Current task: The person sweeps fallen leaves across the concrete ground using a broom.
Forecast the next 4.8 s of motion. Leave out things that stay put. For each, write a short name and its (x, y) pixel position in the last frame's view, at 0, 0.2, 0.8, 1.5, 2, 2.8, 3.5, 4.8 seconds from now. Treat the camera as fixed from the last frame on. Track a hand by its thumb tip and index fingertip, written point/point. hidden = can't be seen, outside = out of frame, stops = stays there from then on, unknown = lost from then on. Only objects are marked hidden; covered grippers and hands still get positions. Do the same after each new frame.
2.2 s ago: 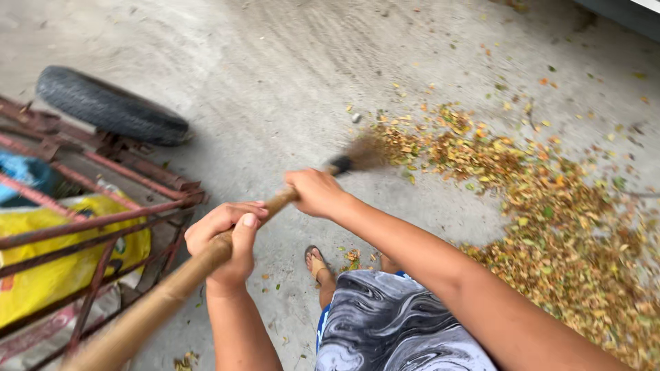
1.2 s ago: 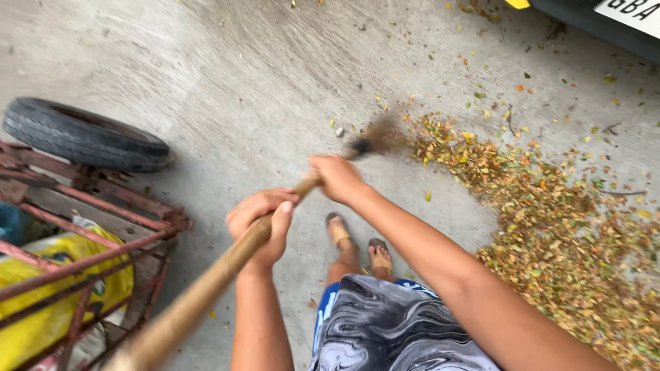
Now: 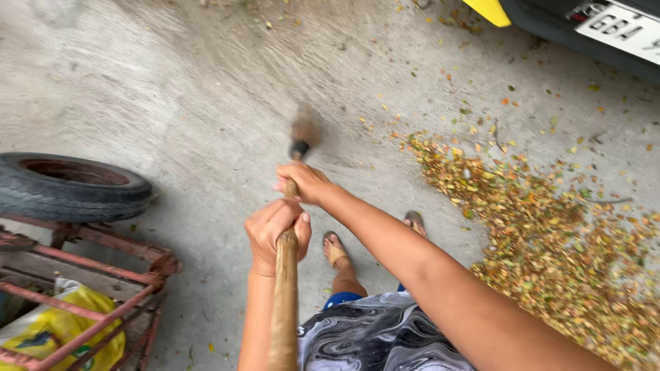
stick broom with wooden handle: (291, 194) (369, 244) (389, 155) (368, 135) (310, 55) outside (440, 58) (522, 10)
left hand: (304, 211)/(298, 219) (403, 224)/(400, 229) (401, 152)/(402, 162) (344, 112)/(351, 116) (316, 32)/(316, 40) outside (433, 28)/(438, 31) outside
right hand: (277, 187)/(291, 184) (387, 219)/(395, 220) (390, 152)/(391, 148) (389, 152)/(394, 147) (297, 75)/(310, 68) outside (453, 80)/(453, 72) (490, 32)/(496, 26)

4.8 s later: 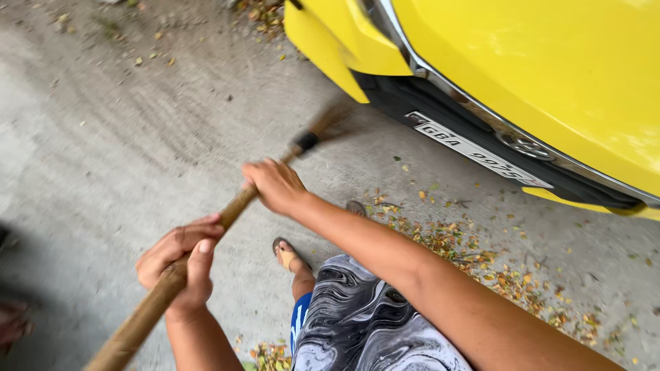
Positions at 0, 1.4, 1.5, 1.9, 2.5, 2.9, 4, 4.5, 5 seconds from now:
stick broom with wooden handle: (235, 209) (346, 326) (351, 326) (256, 361) (388, 347) outside (502, 288) (541, 316) (396, 352)
left hand: (212, 233)/(217, 233) (361, 340)/(364, 338) (361, 340)/(365, 340) outside (377, 358)/(382, 362) outside (540, 294)/(526, 295) (626, 328)/(590, 316) outside
right hand: (258, 185)/(260, 183) (372, 287)/(375, 290) (378, 293)/(381, 293) (264, 305)/(268, 306) (403, 339)/(404, 330) (351, 321)/(358, 324) (478, 292)/(483, 289) (497, 304)/(494, 311) (375, 314)/(362, 320)

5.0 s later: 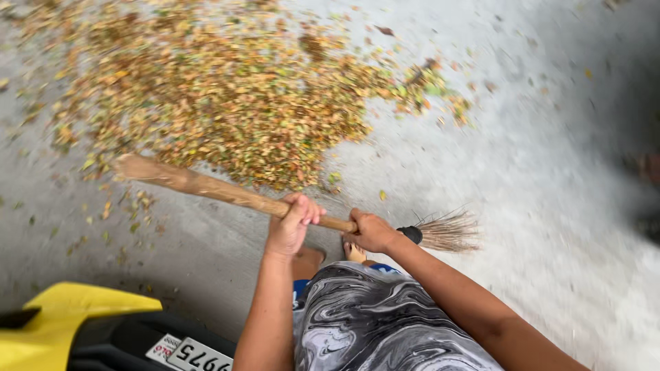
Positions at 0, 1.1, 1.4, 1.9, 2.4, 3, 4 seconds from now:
stick broom with wooden handle: (330, 222) outside (129, 210) (45, 199) (138, 213) outside outside
left hand: (304, 197)/(303, 216) outside (36, 187)/(55, 212) outside (70, 182)/(83, 191) outside outside
right hand: (342, 237)/(353, 224) (34, 170)/(27, 159) (174, 220)/(177, 207) (71, 188)/(72, 180) (184, 223)/(186, 215) outside outside

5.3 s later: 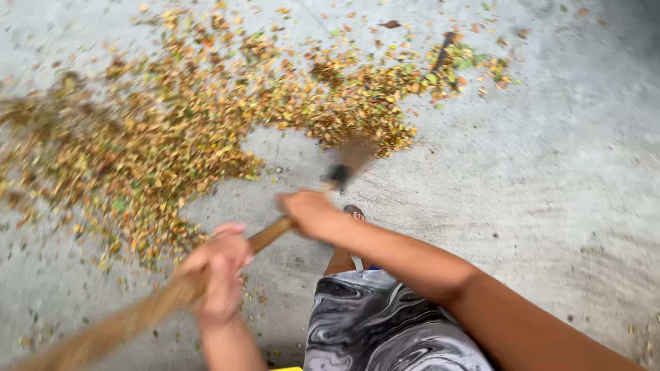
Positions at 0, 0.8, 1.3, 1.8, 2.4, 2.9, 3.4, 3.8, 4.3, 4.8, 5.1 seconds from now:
stick broom with wooden handle: (267, 236) (211, 211) (391, 157) (335, 109) (444, 96) outside outside outside outside outside outside
left hand: (223, 260)/(235, 268) (209, 232)/(213, 239) (369, 131)/(373, 147) (370, 77)/(369, 99) (443, 55)/(442, 74) outside outside outside outside outside outside
right hand: (295, 223)/(290, 210) (204, 196)/(204, 192) (404, 159)/(403, 155) (309, 119)/(301, 107) (450, 110)/(449, 102) (320, 7)/outside outside outside outside outside outside

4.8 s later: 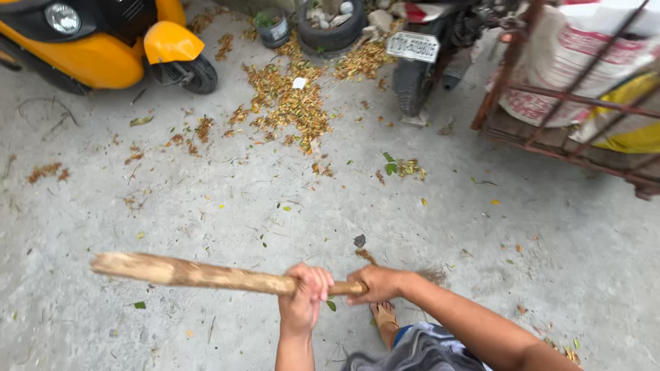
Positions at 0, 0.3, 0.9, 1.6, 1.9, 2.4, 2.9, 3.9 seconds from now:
stick broom with wooden handle: (339, 289) (283, 221) (222, 94) (201, 16) outside outside outside outside
left hand: (307, 270)/(310, 287) (240, 197)/(249, 215) (184, 58)/(190, 75) outside outside outside outside outside
right hand: (349, 305)/(356, 294) (302, 236)/(307, 225) (242, 118)/(245, 110) (222, 43)/(222, 38) (201, 10)/(198, 3) outside outside outside

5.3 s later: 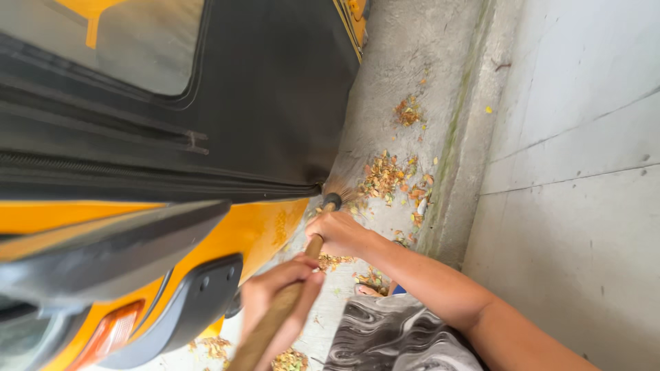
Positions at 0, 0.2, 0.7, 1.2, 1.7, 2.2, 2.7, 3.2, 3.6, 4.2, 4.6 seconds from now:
stick broom with wooden handle: (312, 248) (336, 222) (351, 203) (390, 149) (378, 163) (314, 268) (313, 292) (281, 341) (333, 287) outside outside
left hand: (321, 275)/(316, 280) (334, 263)/(329, 265) (361, 210)/(359, 200) (400, 171)/(393, 174) (385, 199)/(381, 195) (322, 301)/(315, 307) (316, 325)/(314, 326) outside (324, 324)/(321, 330) outside outside
right hand: (319, 243)/(321, 241) (347, 209)/(347, 208) (356, 197)/(356, 196) (383, 133)/(387, 135) (379, 142)/(379, 146) (319, 253)/(318, 254) (324, 270)/(322, 270) (311, 306)/(300, 309) (352, 257)/(350, 258) (278, 355)/(267, 364) outside

